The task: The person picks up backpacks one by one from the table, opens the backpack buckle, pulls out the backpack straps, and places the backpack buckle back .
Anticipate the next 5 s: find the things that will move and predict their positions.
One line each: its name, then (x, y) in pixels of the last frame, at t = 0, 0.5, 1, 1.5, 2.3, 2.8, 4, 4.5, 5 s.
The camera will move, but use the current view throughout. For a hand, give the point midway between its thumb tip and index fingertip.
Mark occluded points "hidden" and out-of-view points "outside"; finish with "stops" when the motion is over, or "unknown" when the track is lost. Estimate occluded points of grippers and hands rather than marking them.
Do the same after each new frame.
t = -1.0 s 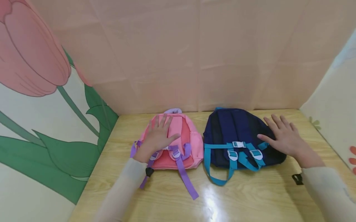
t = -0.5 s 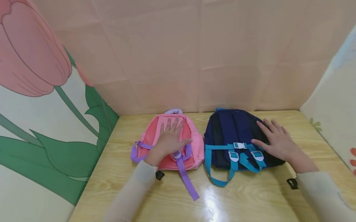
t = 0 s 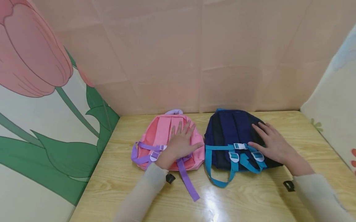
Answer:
left hand: (206, 133) (216, 137) (226, 141) (234, 146) stops
right hand: (258, 134) (256, 137) (251, 142) (246, 145) (244, 147) (245, 147) (248, 146) stops

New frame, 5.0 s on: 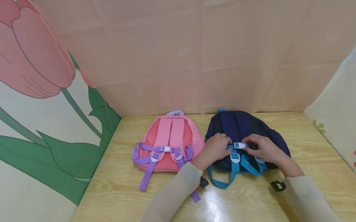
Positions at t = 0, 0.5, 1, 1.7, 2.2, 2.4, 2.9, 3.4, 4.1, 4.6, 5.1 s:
left hand: (237, 147) (243, 146) (245, 147) (244, 147) stops

